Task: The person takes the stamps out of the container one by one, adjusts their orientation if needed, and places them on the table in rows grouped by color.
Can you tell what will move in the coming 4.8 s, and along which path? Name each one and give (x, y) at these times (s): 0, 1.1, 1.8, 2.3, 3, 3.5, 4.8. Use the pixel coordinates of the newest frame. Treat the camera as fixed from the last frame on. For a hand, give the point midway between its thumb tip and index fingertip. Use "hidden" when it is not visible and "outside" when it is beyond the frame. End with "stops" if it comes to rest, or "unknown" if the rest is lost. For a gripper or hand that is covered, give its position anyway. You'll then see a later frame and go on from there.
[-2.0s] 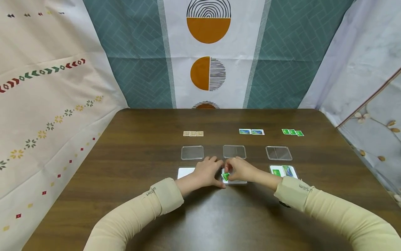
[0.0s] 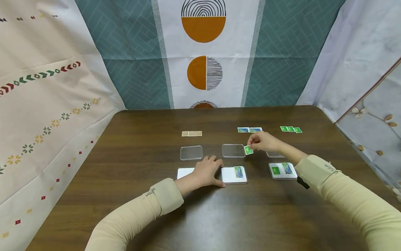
small green stamp: (249, 150) (273, 129) (277, 129) (277, 128) (277, 129) hidden (276, 129)
right hand: (248, 148) (273, 127) (276, 126) (278, 126) (278, 124) (273, 128) (245, 160)

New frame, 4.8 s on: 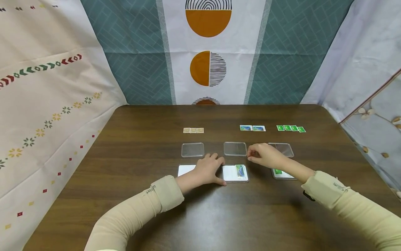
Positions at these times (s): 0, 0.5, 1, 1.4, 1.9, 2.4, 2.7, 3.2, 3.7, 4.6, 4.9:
blue landscape stamp: (240, 171) (240, 171) (240, 170) (241, 170) (241, 170) (241, 170) (241, 170) (243, 168) (241, 168) (247, 161) (246, 158)
right hand: (248, 160) (242, 166) (240, 170) (241, 172) (240, 171) (240, 170) (239, 170) (239, 169) (238, 165) (246, 162) (246, 158)

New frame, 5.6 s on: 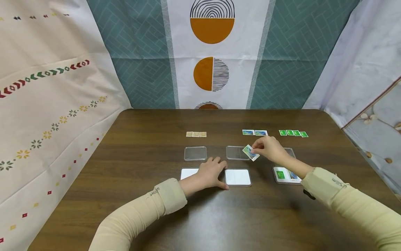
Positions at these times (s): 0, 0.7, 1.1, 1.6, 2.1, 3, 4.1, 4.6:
blue landscape stamp: (251, 153) (248, 146) (244, 139) (237, 136) (235, 135) (236, 132) stops
right hand: (250, 151) (247, 143) (243, 136) (235, 134) (234, 132) (234, 130) (241, 129) (253, 134)

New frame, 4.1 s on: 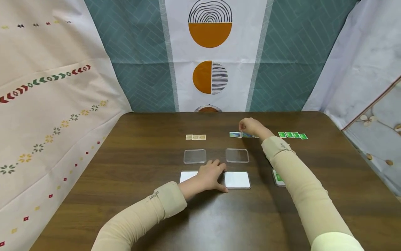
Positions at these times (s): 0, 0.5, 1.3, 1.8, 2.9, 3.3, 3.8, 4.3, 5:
left hand: (225, 182) (226, 180) (240, 173) (249, 175) (278, 171) stops
right hand: (240, 131) (251, 136) (271, 147) (282, 154) (296, 177) stops

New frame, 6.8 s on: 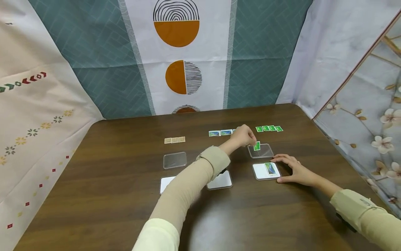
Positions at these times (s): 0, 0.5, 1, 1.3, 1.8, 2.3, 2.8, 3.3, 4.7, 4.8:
small green stamp: (257, 146) (254, 129) stops
left hand: (254, 143) (251, 127) (251, 125) (249, 124) (250, 123) (252, 124) (255, 132) (255, 140) (267, 169) (266, 169)

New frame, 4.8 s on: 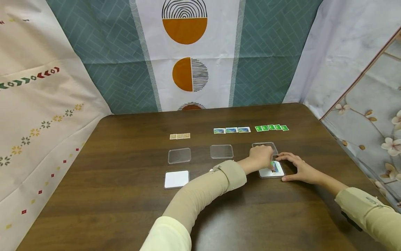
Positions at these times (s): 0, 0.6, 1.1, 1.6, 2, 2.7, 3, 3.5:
blue landscape stamp: (275, 167) (275, 168) (276, 170) (273, 168) (263, 163) (237, 149) (221, 138) (203, 132)
left hand: (271, 167) (269, 163) (274, 163) (270, 165) (261, 160) (234, 146) (219, 136) (200, 131)

